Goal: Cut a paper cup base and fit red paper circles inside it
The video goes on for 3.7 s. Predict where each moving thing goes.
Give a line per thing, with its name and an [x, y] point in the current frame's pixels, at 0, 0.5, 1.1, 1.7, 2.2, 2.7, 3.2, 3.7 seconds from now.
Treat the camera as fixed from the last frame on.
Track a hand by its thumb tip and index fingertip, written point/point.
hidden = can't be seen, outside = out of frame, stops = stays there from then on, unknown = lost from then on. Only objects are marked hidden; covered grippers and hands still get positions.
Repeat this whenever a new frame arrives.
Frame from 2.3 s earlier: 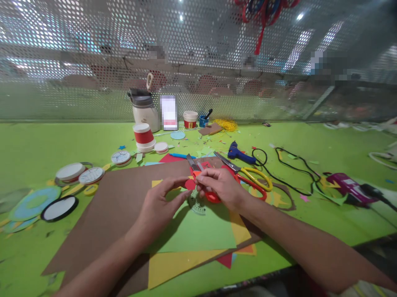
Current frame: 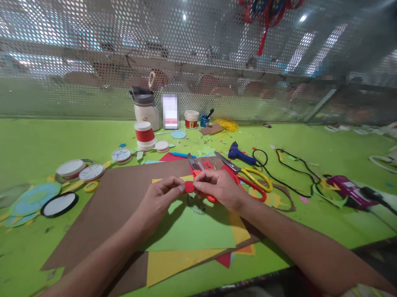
right hand: [192, 185]/[194, 188] [191, 186]/[194, 187] [192, 185]/[194, 187] [197, 174]/[198, 181] [196, 176]/[199, 185] [194, 184]/[196, 186] [192, 184]/[195, 187] [188, 198]/[183, 181]

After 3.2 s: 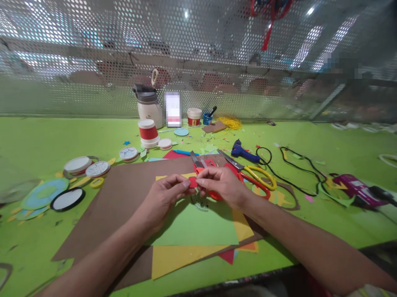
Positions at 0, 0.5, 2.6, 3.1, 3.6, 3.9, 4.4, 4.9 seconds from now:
small red paper circle: [193, 182] [192, 182] [170, 203] [177, 173] [172, 154] [172, 155] [184, 177] [183, 173]
left hand: [193, 183]/[191, 188] [190, 186]/[186, 190] [148, 127]/[143, 123] [147, 130]/[142, 125] unknown
right hand: [196, 181]/[198, 184] [192, 195]/[186, 178] [172, 217]/[172, 212] [171, 184]/[171, 180] [170, 157]/[169, 151] [168, 161]/[166, 154] [182, 186]/[178, 181] [183, 181]/[175, 178]

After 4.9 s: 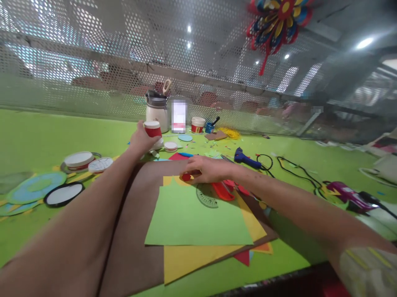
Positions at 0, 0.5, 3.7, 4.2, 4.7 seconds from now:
red and white paper cup: [153, 130] [154, 131] [158, 133] [180, 137] [212, 144]
right hand: [190, 181]/[181, 177] [185, 179]/[183, 175] [159, 125]/[162, 123] unknown

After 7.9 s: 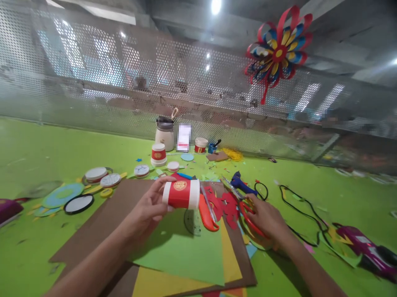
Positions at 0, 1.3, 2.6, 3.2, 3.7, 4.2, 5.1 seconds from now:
red and white paper cup: [182, 194] [184, 200] [185, 201] [185, 201] [189, 204] [190, 205] [191, 207]
large scissors with red and yellow handles: [243, 205] [235, 238] hidden [236, 241] [237, 243] [235, 245] [239, 244]
left hand: [176, 208]/[176, 181] [173, 202]/[181, 177] [185, 205]/[185, 180] [186, 205]/[185, 179] [189, 209]/[184, 178] [190, 212]/[186, 180] [189, 208]/[189, 182]
right hand: [249, 209]/[244, 198] [234, 259]/[225, 240] unknown

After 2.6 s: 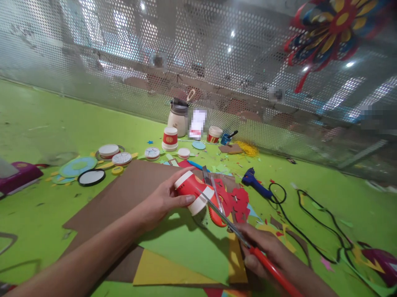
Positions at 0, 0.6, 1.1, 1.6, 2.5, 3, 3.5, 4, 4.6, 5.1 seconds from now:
red and white paper cup: [194, 191] [195, 191] [199, 196] [199, 197] [201, 199] [201, 198] [201, 198] [205, 195] [203, 190] [204, 187]
large scissors with red and yellow handles: hidden [243, 239] [244, 242] [242, 242] [246, 243] [244, 243] hidden hidden [264, 235] [262, 231]
left hand: [195, 197]/[196, 169] [196, 197]/[196, 168] [199, 201]/[195, 167] [199, 204]/[197, 169] [199, 200]/[200, 171] [196, 193]/[201, 172] [196, 194]/[200, 174] [192, 190]/[199, 174] [192, 192]/[197, 175] [195, 197]/[198, 175]

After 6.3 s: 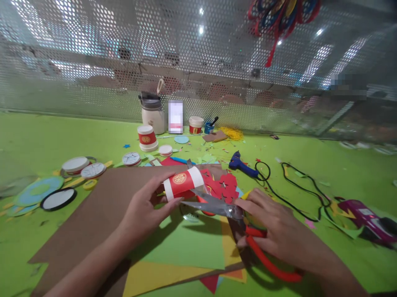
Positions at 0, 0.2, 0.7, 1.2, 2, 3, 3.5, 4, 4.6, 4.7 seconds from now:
large scissors with red and yellow handles: [237, 214] [232, 215] [232, 213] [233, 216] [224, 215] [223, 218] [224, 220] [225, 221] stops
left hand: [182, 199]/[176, 175] [180, 199]/[172, 170] [176, 192]/[179, 173] [178, 194]/[177, 185] [174, 190]/[172, 181] [173, 189]/[170, 181] [174, 190]/[170, 183] [174, 189]/[167, 181] [176, 192]/[167, 180] [178, 193]/[168, 181]
right hand: [242, 235]/[233, 208] [235, 240]/[228, 209] [237, 232]/[228, 205] [235, 237]/[226, 210] [235, 233]/[221, 208] [232, 228]/[215, 209] [230, 229]/[212, 207] [230, 232]/[213, 216] [220, 231]/[201, 212] [221, 229]/[202, 214]

